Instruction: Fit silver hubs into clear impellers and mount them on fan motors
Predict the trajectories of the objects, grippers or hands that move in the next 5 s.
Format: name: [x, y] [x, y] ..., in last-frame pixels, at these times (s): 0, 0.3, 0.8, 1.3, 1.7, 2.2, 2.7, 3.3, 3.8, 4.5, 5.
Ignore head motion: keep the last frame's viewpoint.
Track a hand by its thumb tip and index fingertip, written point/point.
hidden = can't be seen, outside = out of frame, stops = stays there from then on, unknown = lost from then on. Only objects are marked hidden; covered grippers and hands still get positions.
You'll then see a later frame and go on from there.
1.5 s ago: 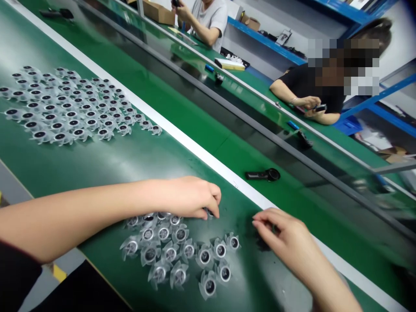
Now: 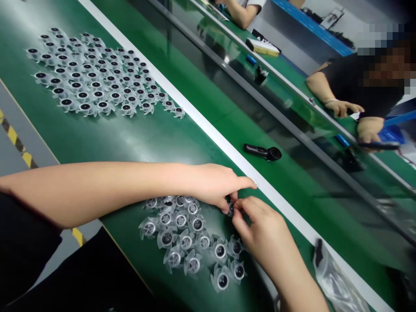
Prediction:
clear impeller with silver hub: [231, 208] [230, 207] [232, 206] [231, 207] [244, 202] [265, 194] [254, 193] [255, 197] [266, 194] [267, 207] [262, 196]
black handheld fan body: hidden hidden [388, 268] [388, 268] outside [293, 210] [274, 208] [270, 211] [289, 211] [300, 229] [289, 218]
left hand: [225, 210]/[255, 189] [225, 210]/[254, 191] [225, 210]/[250, 195] [221, 216]/[246, 201] [239, 214]/[253, 202] [269, 225]/[265, 174] [261, 220]/[263, 179] [263, 228]/[257, 177] [266, 214]/[266, 188] [287, 238]/[292, 202] [266, 203]/[275, 164]
right hand: [238, 209]/[237, 215] [235, 209]/[235, 214] [245, 225]/[235, 211] unknown

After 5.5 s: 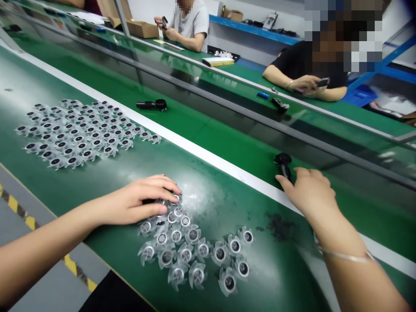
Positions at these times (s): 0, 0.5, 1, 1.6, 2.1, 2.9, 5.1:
black handheld fan body: [284, 166] [278, 155] stops
clear impeller with silver hub: hidden [195, 215] [211, 210] [208, 202] [231, 195] stops
left hand: [165, 206]/[180, 202] [178, 202]/[188, 188] [158, 194]/[156, 194] [190, 202]/[204, 191] [215, 214]/[231, 209] [206, 228]/[236, 199] [215, 202]/[218, 201]
right hand: [277, 173]/[286, 173] [196, 210]/[197, 199] [223, 205]/[219, 200] [220, 211]/[207, 201] [294, 256]/[294, 251] [269, 237]/[269, 230] [281, 246]/[282, 240]

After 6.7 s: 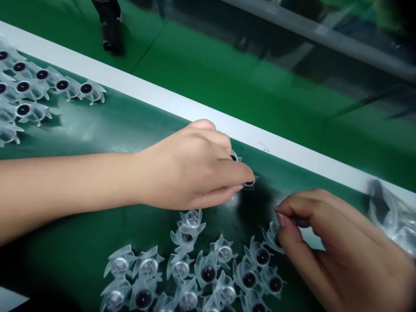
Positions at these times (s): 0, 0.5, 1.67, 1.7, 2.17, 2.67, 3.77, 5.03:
clear impeller with silver hub: [231, 198] [220, 187] [221, 191] [220, 191] [186, 163] hidden hidden hidden
left hand: [234, 182]/[237, 183] [217, 192]/[219, 186] [216, 188]/[224, 184] [216, 187]/[223, 184] [179, 155]/[199, 159] unknown
right hand: [281, 221]/[278, 219] [232, 196]/[231, 197] [254, 207]/[251, 201] [254, 208]/[252, 203] [253, 211]/[235, 199] [246, 200]/[233, 208] [281, 232]/[276, 244] [305, 220]/[310, 201]

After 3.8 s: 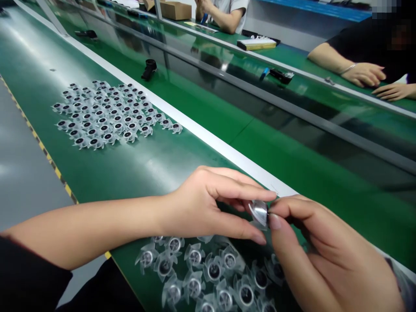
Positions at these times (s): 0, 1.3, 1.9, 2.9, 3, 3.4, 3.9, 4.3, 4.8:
clear impeller with silver hub: [259, 213] [213, 145] [139, 132] [143, 138] stops
clear impeller with silver hub: [249, 189] [249, 189] hidden [241, 189] [271, 204] [390, 231] [378, 214] [372, 216] [339, 185]
left hand: [265, 248]/[290, 203] [217, 168]/[220, 140] [141, 145]/[148, 136] [239, 203]/[250, 188] [264, 218]/[280, 199] [412, 249]/outside unknown
right hand: [273, 216]/[270, 222] [288, 221]/[290, 208] [192, 176]/[192, 180] [281, 205]/[281, 217] [293, 210]/[294, 219] outside [392, 262]/[383, 235] [409, 193]/[415, 178] [382, 187]/[394, 169]

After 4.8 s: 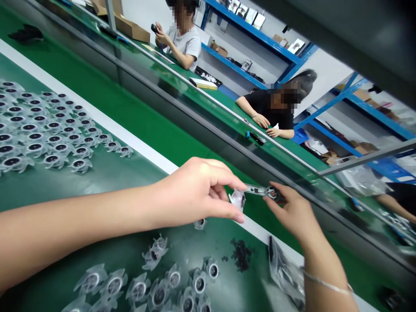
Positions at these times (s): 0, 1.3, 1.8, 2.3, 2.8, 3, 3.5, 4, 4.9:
clear impeller with silver hub: [237, 200] [241, 231] [238, 236] [240, 230] [237, 232] [236, 231] [238, 223] [266, 246] hidden
black handheld fan body: [265, 192] [249, 249] [249, 253] [247, 252] [246, 250] [241, 252] [246, 247] [288, 274] [253, 196]
left hand: [250, 223]/[248, 194] [258, 271]/[230, 237] [251, 281]/[235, 243] [255, 280]/[236, 239] [252, 288]/[239, 242] [250, 287]/[239, 240] [254, 271]/[243, 221] [263, 269]/[264, 211] [205, 241]/[217, 232]
right hand: [265, 194]/[269, 183] [255, 259]/[263, 227] [261, 271]/[264, 250] unknown

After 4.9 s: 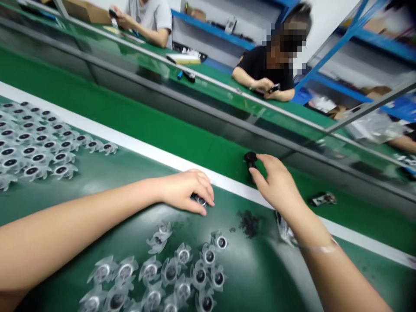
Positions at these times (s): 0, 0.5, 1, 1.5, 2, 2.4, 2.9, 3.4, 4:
black handheld fan body: [252, 166] [244, 163] stops
clear impeller with silver hub: [200, 199] [204, 202] [209, 204] [215, 206] [215, 206] [214, 201] [211, 201] stops
left hand: [208, 219]/[219, 209] [212, 260]/[233, 227] [204, 259]/[232, 222] [208, 248]/[223, 228] [213, 217]/[230, 209] [213, 207]/[224, 205] [209, 204]/[228, 190] [210, 204]/[222, 198] [207, 205]/[222, 199]
right hand: [250, 170]/[252, 161] [215, 279]/[219, 244] [243, 252]/[248, 222] [229, 261]/[237, 222] [252, 239]/[251, 231] [240, 233]/[237, 230] [222, 206]/[220, 207] [217, 204]/[215, 204] [218, 213]/[213, 207]

